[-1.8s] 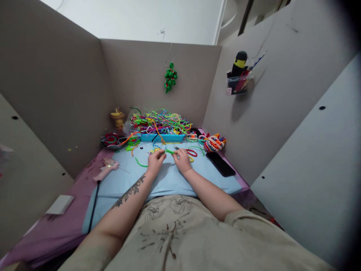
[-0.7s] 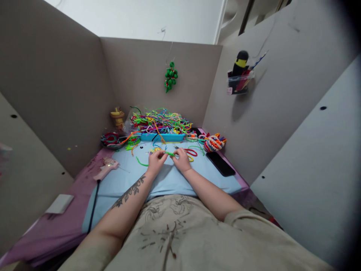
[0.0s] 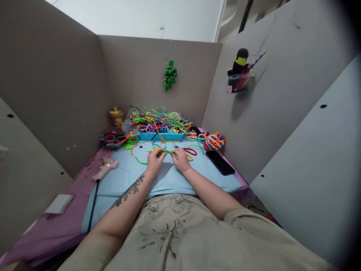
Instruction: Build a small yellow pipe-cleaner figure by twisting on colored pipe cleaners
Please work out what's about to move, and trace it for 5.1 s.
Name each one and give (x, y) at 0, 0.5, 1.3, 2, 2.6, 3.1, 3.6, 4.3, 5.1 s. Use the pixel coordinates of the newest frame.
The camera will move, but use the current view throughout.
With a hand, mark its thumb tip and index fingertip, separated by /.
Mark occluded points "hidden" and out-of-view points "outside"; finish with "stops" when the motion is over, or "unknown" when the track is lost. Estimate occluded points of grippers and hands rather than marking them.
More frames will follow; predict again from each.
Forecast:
green pipe cleaner: (169, 152) (169, 152) (170, 155) (166, 151) (165, 151) (166, 152) (165, 148) (158, 147) (167, 152)
left hand: (166, 153)/(165, 150) (166, 153)/(165, 152) (166, 154)/(166, 152) (165, 152)/(160, 147) (165, 152)/(160, 148) (166, 153)/(163, 148) (165, 152)/(159, 144) (155, 145)/(155, 144) (166, 151)/(167, 148)

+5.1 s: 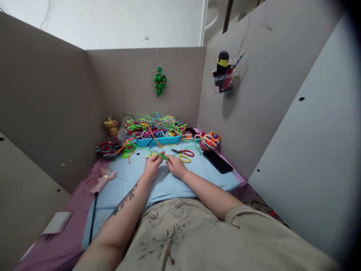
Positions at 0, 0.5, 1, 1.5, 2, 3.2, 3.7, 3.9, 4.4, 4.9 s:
right hand: (167, 161)/(165, 157) (172, 157)/(169, 160) (171, 158)/(169, 160) (172, 157)/(171, 157) (172, 159)/(171, 160) (171, 157)/(169, 158) (172, 157)/(171, 158) (172, 158)/(171, 159) (170, 158)/(169, 160) (173, 155)/(172, 157)

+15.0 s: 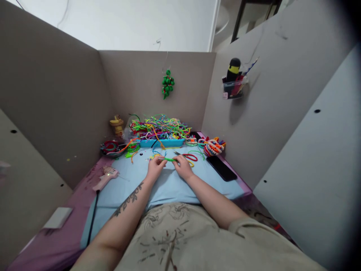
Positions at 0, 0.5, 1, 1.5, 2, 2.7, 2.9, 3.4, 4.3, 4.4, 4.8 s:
green pipe cleaner: (169, 160) (170, 158) (171, 157) (171, 157) (171, 159) (168, 158) (168, 152) (154, 143) (161, 146) stops
left hand: (167, 161)/(165, 159) (168, 161)/(167, 159) (167, 159)/(167, 158) (168, 159)/(167, 158) (169, 160)/(167, 160) (165, 156)/(164, 159) (163, 149)/(163, 152) (151, 140)/(151, 143) (159, 145)/(159, 146) (161, 146)/(161, 147) (160, 147)/(161, 149)
right hand: (174, 162)/(172, 161) (176, 160)/(174, 159) (176, 160)/(175, 159) (176, 160)/(175, 159) (176, 160)/(175, 160) (173, 160)/(172, 160) (171, 154)/(170, 153) (157, 147)/(154, 145) (165, 150)/(162, 148) stops

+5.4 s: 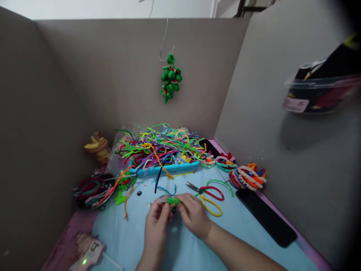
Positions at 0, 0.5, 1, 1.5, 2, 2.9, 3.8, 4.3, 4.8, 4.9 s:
green pipe cleaner: (172, 201) (177, 203) (178, 203) (179, 205) (185, 209) (181, 210) (180, 214) (182, 214) (182, 220) (182, 220)
left hand: (170, 204)/(170, 202) (173, 206)/(173, 201) (174, 206)/(173, 198) (177, 213)/(175, 203) (180, 214)/(182, 208) (181, 225)/(180, 217) (179, 227)/(178, 220) (181, 228)/(179, 222) (179, 226)/(176, 218) (179, 227)/(178, 218)
right hand: (181, 204)/(174, 199) (185, 207)/(178, 201) (187, 207)/(180, 203) (188, 210)/(182, 206) (192, 213)/(186, 207) (191, 214)/(186, 208) (189, 216)/(184, 211) (189, 214)/(186, 211) (190, 224)/(183, 216) (190, 221)/(183, 215)

